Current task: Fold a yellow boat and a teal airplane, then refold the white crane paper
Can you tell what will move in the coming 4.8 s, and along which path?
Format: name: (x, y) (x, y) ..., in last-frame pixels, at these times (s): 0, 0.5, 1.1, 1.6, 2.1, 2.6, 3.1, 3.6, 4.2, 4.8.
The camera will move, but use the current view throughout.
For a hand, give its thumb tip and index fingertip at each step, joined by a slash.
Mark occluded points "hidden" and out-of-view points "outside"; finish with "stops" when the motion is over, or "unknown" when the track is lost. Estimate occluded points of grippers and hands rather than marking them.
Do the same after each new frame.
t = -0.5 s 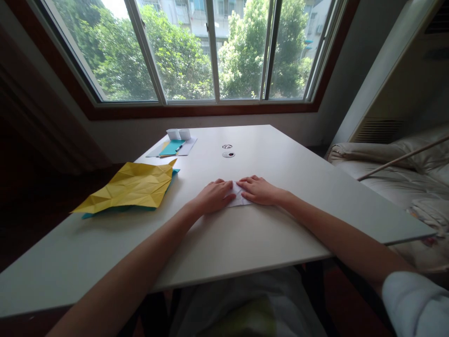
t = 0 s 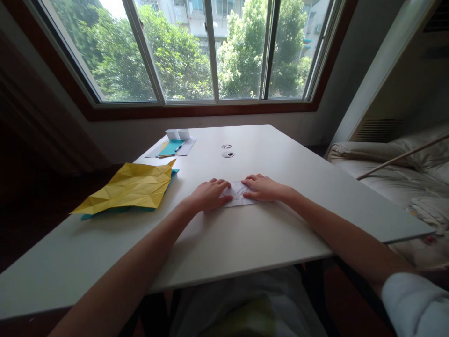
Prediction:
white creased square paper: (236, 194) (235, 195) (232, 193) (226, 188) (224, 180) (229, 179) (231, 175) (234, 176) (235, 177) (238, 195)
left hand: (232, 197)/(231, 189) (221, 200)/(212, 192) (213, 182)/(203, 188) (205, 180)/(206, 170) (203, 178)/(204, 171) (205, 160)/(210, 158) (207, 162)/(205, 157) (207, 164)/(207, 158) (208, 165)/(207, 161) (211, 187)/(213, 188)
right hand: (243, 195)/(240, 183) (254, 193)/(256, 187) (254, 195)/(257, 188) (243, 201)/(234, 179) (248, 177)/(243, 177) (253, 172)/(248, 169) (258, 165)/(253, 158) (260, 163)/(255, 156) (260, 163)/(255, 158) (256, 182)/(250, 182)

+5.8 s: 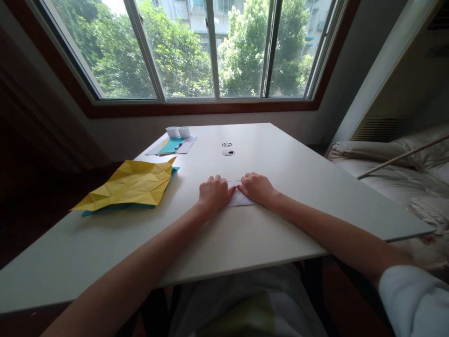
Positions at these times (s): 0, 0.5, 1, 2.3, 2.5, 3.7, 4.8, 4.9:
white creased square paper: (236, 194) (237, 193) (237, 194) (240, 193) (239, 192) (236, 193) (236, 185) (235, 184)
left hand: (235, 186)/(223, 187) (225, 182)/(222, 184) (228, 186)/(234, 186) (234, 197)/(237, 193) (236, 201)/(236, 193) (207, 206)/(211, 182) (213, 178)/(209, 170) (213, 179)/(209, 173)
right hand: (238, 186)/(244, 185) (245, 182)/(248, 179) (243, 184)/(238, 185) (251, 186)/(249, 186) (243, 196)/(241, 192) (268, 203)/(256, 185) (266, 199)/(255, 174) (266, 199)/(255, 174)

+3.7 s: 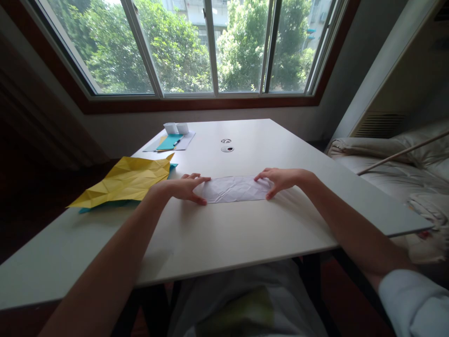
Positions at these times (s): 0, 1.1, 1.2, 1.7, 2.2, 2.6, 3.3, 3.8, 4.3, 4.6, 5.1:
white creased square paper: (235, 189) (234, 181) (234, 180) (233, 173) (236, 174) (235, 183) (239, 194) (231, 189) (232, 180) (236, 187) (237, 188)
left hand: (205, 202)/(209, 178) (211, 174)/(206, 166) (210, 175)/(206, 169) (209, 172)/(204, 171) (210, 179)/(213, 174) (202, 200)/(214, 188) (216, 188)/(222, 181) (218, 185)/(221, 182) (216, 193)/(217, 189) (218, 202)/(222, 197) (206, 175)/(203, 177)
right hand: (267, 199)/(255, 181) (265, 195)/(254, 170) (265, 195)/(254, 170) (259, 168)/(258, 166) (264, 166)/(261, 163) (269, 180)/(258, 180) (263, 188)/(250, 185) (238, 208)/(228, 206) (250, 181)/(249, 182) (257, 182)/(255, 182) (260, 173)/(258, 169)

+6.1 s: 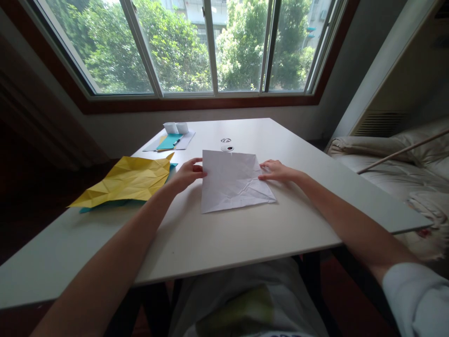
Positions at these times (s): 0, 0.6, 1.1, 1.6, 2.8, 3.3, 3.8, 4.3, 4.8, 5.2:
white creased square paper: (234, 182) (234, 180) (235, 182) (235, 183) (238, 192) stops
left hand: (208, 176)/(207, 162) (208, 178)/(205, 172) (205, 184)/(202, 183) (205, 184)/(203, 183) (205, 182)/(208, 184) (238, 198)/(235, 183) (237, 200)/(235, 184) (228, 204)/(224, 182) (211, 210)/(211, 187) (218, 199)/(217, 177)
right hand: (258, 178)/(258, 168) (262, 175)/(264, 172) (264, 178)/(262, 175) (263, 178)/(262, 177) (266, 176)/(258, 180) (243, 190)/(238, 183) (245, 189)/(240, 180) (261, 194)/(257, 180) (273, 202)/(261, 179) (271, 201)/(260, 180)

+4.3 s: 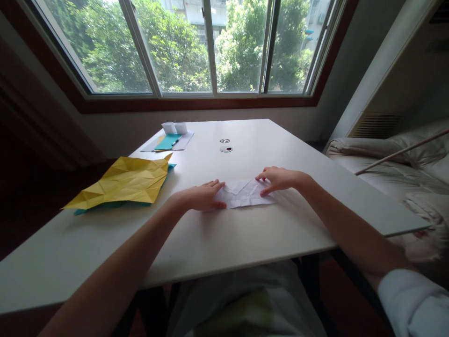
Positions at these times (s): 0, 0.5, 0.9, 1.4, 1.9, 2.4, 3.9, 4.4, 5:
left hand: (226, 206)/(223, 184) (209, 212)/(209, 188) (216, 201)/(216, 179) (233, 195)/(234, 187) (222, 206)/(224, 181) (198, 209)/(205, 180) (206, 188)/(205, 178) (204, 194)/(204, 182) (201, 190)/(201, 182)
right hand: (260, 196)/(256, 182) (272, 205)/(260, 180) (270, 203)/(260, 181) (239, 198)/(240, 188) (253, 205)/(245, 186) (268, 206)/(254, 181) (266, 169)/(265, 165) (264, 185)/(261, 178) (266, 187)/(264, 175)

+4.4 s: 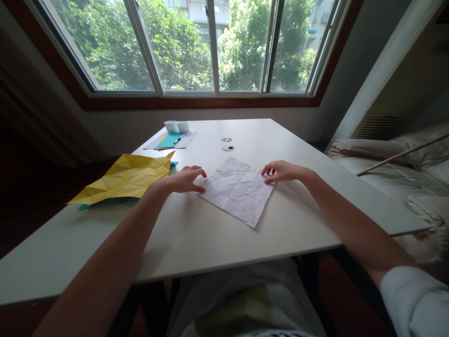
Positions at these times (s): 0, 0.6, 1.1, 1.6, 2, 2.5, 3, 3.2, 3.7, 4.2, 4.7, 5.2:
left hand: (206, 191)/(206, 180) (203, 187)/(203, 179) (203, 186)/(204, 177) (204, 185)/(205, 177) (203, 183)/(200, 181) (205, 182)/(204, 178) (205, 181)/(196, 181) (201, 182)/(194, 181) (201, 179)/(203, 177) (196, 184)/(206, 183) (228, 185)/(231, 181) (237, 192)/(238, 185)
right hand: (266, 183)/(262, 176) (267, 186)/(265, 174) (266, 177)/(268, 176) (265, 175)/(268, 175) (266, 179)/(271, 178) (265, 178)/(270, 178) (265, 177)/(267, 177) (267, 178)/(268, 176) (268, 175)/(266, 173) (273, 179)/(264, 179) (260, 180)/(257, 180) (246, 186)/(238, 179)

